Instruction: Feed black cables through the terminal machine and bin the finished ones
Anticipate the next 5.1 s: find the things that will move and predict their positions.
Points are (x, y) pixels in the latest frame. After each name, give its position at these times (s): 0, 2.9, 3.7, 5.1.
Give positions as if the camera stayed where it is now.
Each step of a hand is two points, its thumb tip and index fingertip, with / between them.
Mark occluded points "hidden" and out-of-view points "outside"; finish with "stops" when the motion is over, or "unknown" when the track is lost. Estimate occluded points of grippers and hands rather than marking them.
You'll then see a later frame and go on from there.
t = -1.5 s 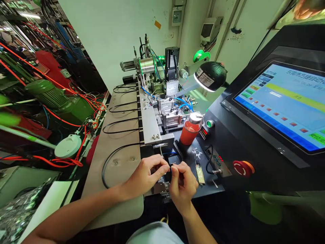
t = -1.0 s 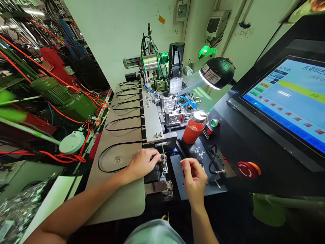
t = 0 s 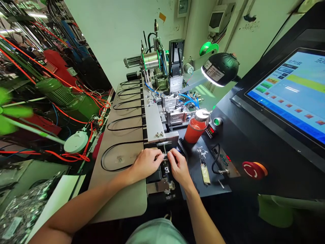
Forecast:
black cable: (102, 161) (105, 141) stops
left hand: (163, 155)/(162, 162) (86, 145)/(93, 148) (171, 166)/(169, 173) (162, 155)/(162, 162)

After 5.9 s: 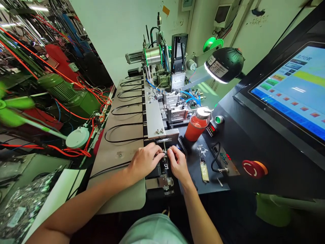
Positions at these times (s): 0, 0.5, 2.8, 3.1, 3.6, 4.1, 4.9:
black cable: (91, 178) (91, 177) (107, 121) stops
black cable: hidden hidden hidden (98, 159) (104, 166) (99, 161) (99, 160)
right hand: (168, 149)/(171, 159) (168, 149)/(170, 158) (182, 164)/(177, 169) (175, 164)/(172, 165) (176, 160)/(174, 166) (184, 156)/(180, 161) (167, 149)/(170, 158)

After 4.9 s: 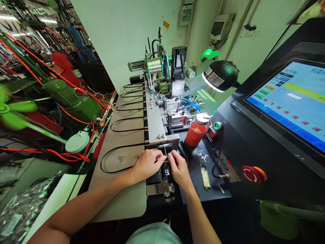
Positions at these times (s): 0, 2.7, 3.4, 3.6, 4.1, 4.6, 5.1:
black cable: (101, 164) (105, 143) stops
black cable: hidden hidden (99, 166) (92, 176) (90, 183) stops
left hand: (163, 157)/(162, 163) (99, 137)/(107, 137) (166, 173)/(167, 177) (170, 166)/(170, 172) (164, 159)/(164, 166) (162, 157)/(162, 164) (162, 158)/(162, 159)

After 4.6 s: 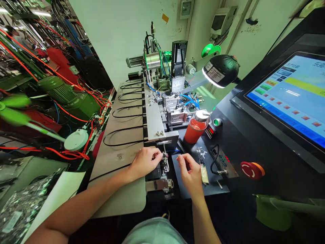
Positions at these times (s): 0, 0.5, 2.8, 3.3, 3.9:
black cable: (89, 181) (91, 180) (108, 125) stops
black cable: hidden hidden hidden (100, 157) (105, 162)
right hand: (179, 156)/(177, 164) (168, 151)/(171, 160) (181, 167)/(176, 174) (174, 164)/(172, 169) (177, 161)/(175, 167)

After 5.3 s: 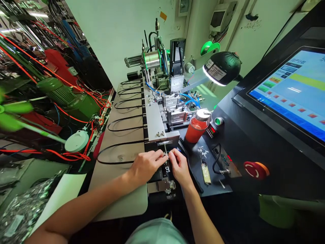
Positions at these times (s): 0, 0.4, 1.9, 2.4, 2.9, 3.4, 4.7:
black cable: (97, 158) (98, 160) hidden hidden hidden hidden (102, 166)
left hand: (160, 159)/(167, 158) (157, 157)/(157, 160) unknown
right hand: (169, 152)/(171, 161) (175, 158)/(168, 157) unknown

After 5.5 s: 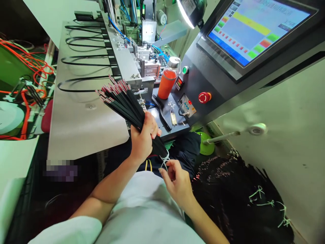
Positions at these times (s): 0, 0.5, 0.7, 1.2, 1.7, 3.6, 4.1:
bundle of black cables: (138, 119) (137, 118) (135, 118) (140, 119) (139, 125) hidden outside
white string tie: (165, 161) (166, 160) (167, 165) (164, 164) (176, 163) outside hidden
left hand: (154, 108)/(152, 124) (155, 110)/(152, 123) (150, 108)/(148, 123) (159, 113)/(155, 125) (152, 119)/(154, 131) unknown
right hand: (163, 167)/(166, 166) (169, 168)/(168, 177) (174, 184)/(177, 194) (181, 166)/(172, 166) (190, 157)/(190, 158) outside unknown

